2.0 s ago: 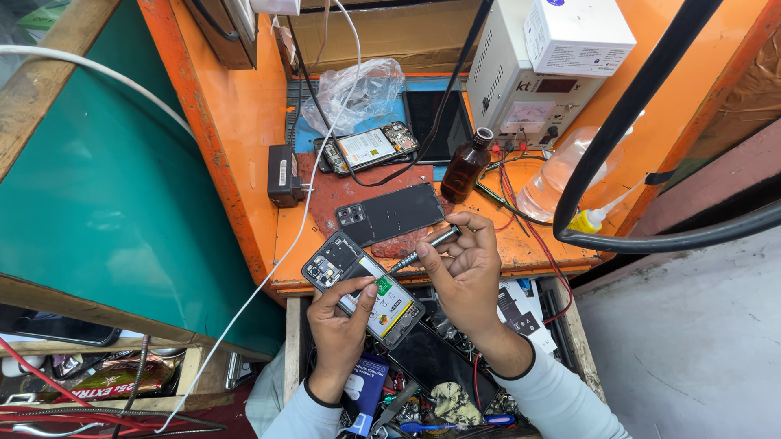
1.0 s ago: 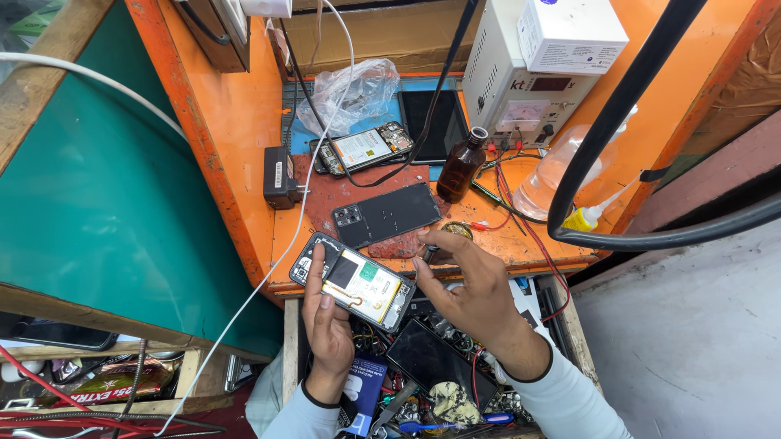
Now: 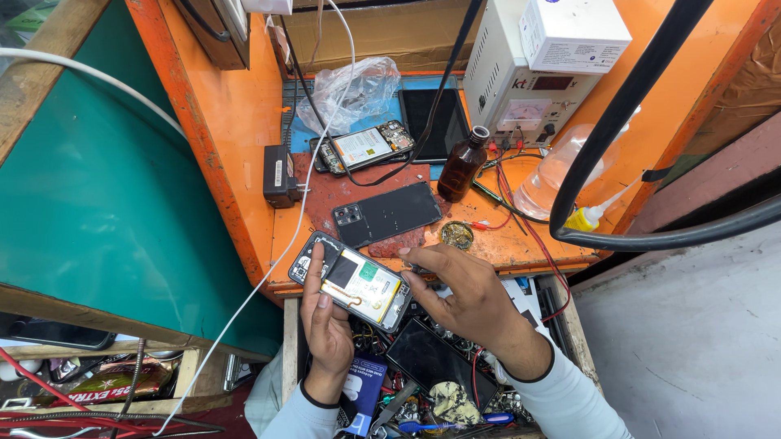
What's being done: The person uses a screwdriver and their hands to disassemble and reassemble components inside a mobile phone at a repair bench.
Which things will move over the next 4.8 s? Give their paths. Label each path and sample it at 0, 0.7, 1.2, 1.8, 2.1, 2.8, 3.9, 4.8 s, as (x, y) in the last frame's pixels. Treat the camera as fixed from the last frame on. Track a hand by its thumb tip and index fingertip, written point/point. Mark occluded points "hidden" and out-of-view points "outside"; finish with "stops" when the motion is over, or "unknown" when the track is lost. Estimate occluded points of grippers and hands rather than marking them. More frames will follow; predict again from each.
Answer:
opened smartphone with exposed battery: (351, 282) (351, 281) (353, 282) (352, 282) (352, 282) (353, 281) (355, 283) (366, 290)
precision screwdriver: (414, 267) (414, 272) (419, 267) (424, 278) (423, 275) (439, 212) (452, 208) (418, 247)
left hand: (327, 295)/(319, 248) (324, 293)/(319, 248) (322, 294)/(318, 247) (319, 292)/(319, 247) (317, 292)/(317, 247) (323, 292)/(323, 247) (353, 284)/(345, 255) (373, 290)/(371, 279)
right hand: (406, 276)/(410, 251) (401, 282)/(407, 254) (413, 262)/(414, 246) (407, 280)/(416, 268) (407, 280)/(420, 267) (438, 216)/(462, 201) (449, 211)/(472, 193) (426, 244)/(442, 213)

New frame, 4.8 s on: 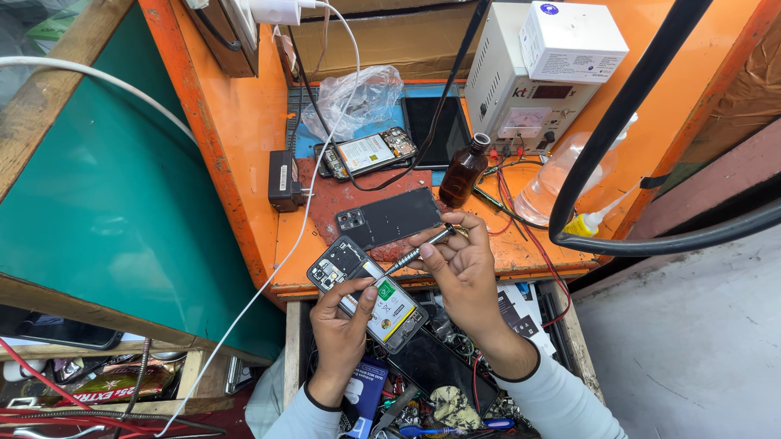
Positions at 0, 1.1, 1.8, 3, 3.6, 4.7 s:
opened smartphone with exposed battery: (367, 294) (353, 284) stops
precision screwdriver: (419, 251) (415, 289) (404, 309) (380, 322) (377, 340) (403, 281)
left hand: (374, 294)/(372, 284) (361, 291)/(317, 250) (359, 288)/(315, 248) (357, 289)/(313, 249) (359, 289)/(316, 249) (357, 288)/(320, 251)
right hand: (426, 248)/(442, 218) (405, 297)/(416, 268) (386, 316)/(388, 291) (377, 345)/(374, 321) (381, 346)/(378, 330) (401, 299)/(403, 281)

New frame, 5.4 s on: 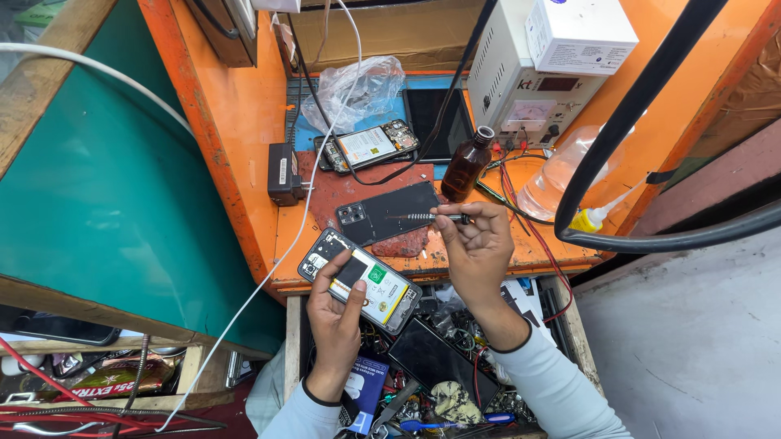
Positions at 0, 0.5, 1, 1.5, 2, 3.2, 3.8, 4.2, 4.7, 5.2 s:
precision screwdriver: (434, 217) (413, 249) (412, 254) (415, 256) (430, 280) (420, 292) (422, 301) (417, 307) (421, 304) (435, 260)
left hand: (363, 283)/(350, 255) (365, 284)/(366, 271) (365, 287)/(364, 278) (365, 287)/(363, 278) (325, 287)/(322, 246) (318, 291)/(318, 245) (316, 291)/(319, 246) (318, 292)/(319, 247) (317, 292)/(319, 246) (367, 294)/(368, 272)
right hand: (442, 220)/(462, 210) (431, 240)/(446, 216) (430, 248)/(448, 226) (429, 246)/(448, 228) (427, 280)/(444, 255) (402, 296)/(415, 280) (401, 303)/(411, 289) (398, 308)/(409, 293) (402, 307)/(412, 292) (441, 249)/(461, 226)

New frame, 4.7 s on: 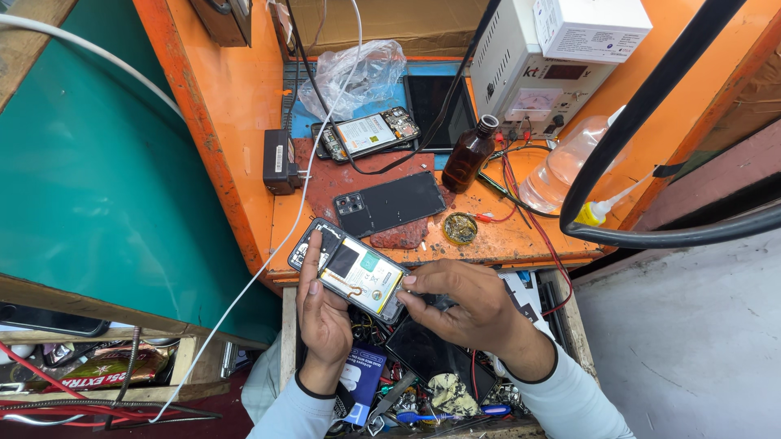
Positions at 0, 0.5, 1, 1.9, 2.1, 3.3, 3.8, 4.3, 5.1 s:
opened smartphone with exposed battery: (350, 271) (364, 276) (377, 283) (373, 281) (356, 272) (349, 271) stops
precision screwdriver: (422, 296) (437, 251) (435, 247) (419, 253) (419, 274) (419, 295) (413, 305) stops
left hand: (315, 281)/(317, 234) (366, 284)/(367, 262) (387, 295)/(387, 283) (367, 291)/(368, 259) (323, 281)/(331, 235) (307, 283)/(323, 235) stops
right hand: (402, 299)/(413, 284) (443, 240)/(465, 218) (446, 230)/(467, 212) (425, 257)/(454, 220) (413, 281)/(437, 243) (393, 300)/(407, 273) (388, 308)/(396, 281) (387, 316)/(395, 295) (391, 309)/(395, 295)

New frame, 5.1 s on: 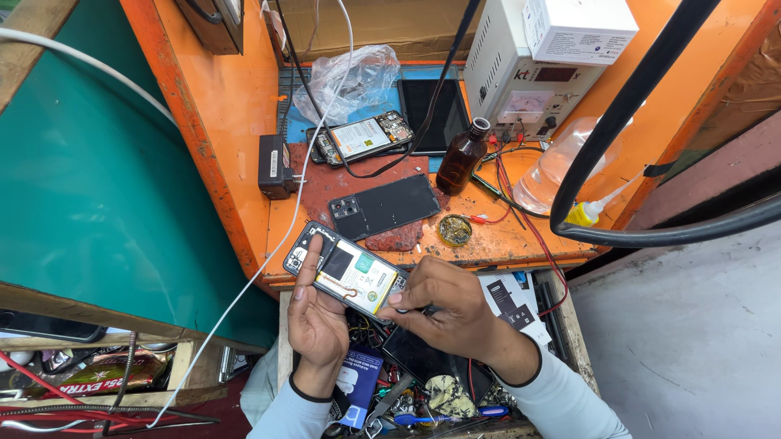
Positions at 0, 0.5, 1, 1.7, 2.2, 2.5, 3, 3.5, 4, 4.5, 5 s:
opened smartphone with exposed battery: (347, 271) (348, 269) (352, 274) (352, 277) (354, 279) (353, 279) (360, 280) (350, 273) stops
precision screwdriver: (409, 310) (400, 318) (436, 211) (423, 230) (408, 250) (407, 254) (413, 252) (416, 314) (408, 310) (400, 326) (389, 317)
left hand: (299, 285)/(318, 239) (303, 285)/(318, 239) (314, 287)/(330, 241) (355, 275)/(352, 255) (356, 278)/(357, 266) (357, 278)/(357, 268) (369, 284)/(362, 262) (313, 286)/(320, 237) (311, 287)/(319, 238) (308, 287)/(317, 239) (303, 289)/(318, 238)
right hand: (387, 313)/(390, 299) (388, 325)/(392, 309) (429, 215)/(442, 206) (425, 234)/(438, 221) (411, 257)/(420, 239) (410, 259)/(419, 243) (413, 256)/(419, 235) (397, 328)/(404, 308) (391, 326)/(398, 305) (386, 341)/(393, 323) (379, 341)/(385, 308)

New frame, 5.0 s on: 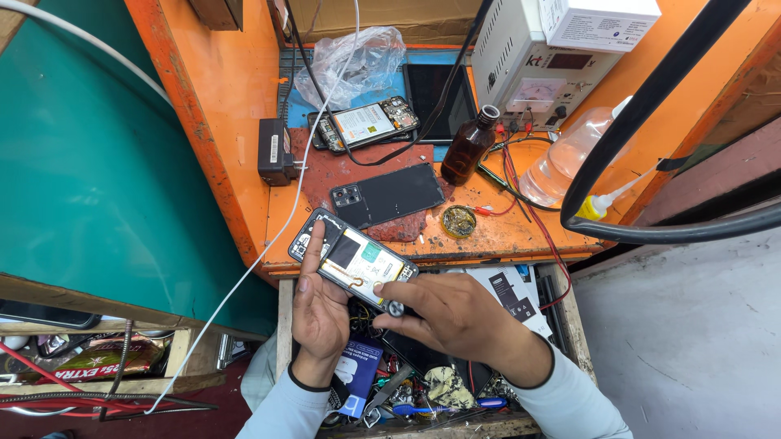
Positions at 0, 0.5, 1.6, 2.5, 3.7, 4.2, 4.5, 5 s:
precision screwdriver: (393, 307) (394, 311) (392, 317) (430, 274) (425, 227) (416, 235) stops
left hand: (305, 276)/(320, 225) (304, 277)/(320, 226) (299, 276)/(317, 226) (304, 278)/(317, 227) (367, 270)/(364, 251) (368, 272)/(368, 262) stops
right hand: (382, 331)/(389, 298) (388, 337)/(393, 318) (379, 335)/(389, 315) (415, 274)/(423, 256) (443, 220)/(461, 199) (433, 227)/(449, 203) stops

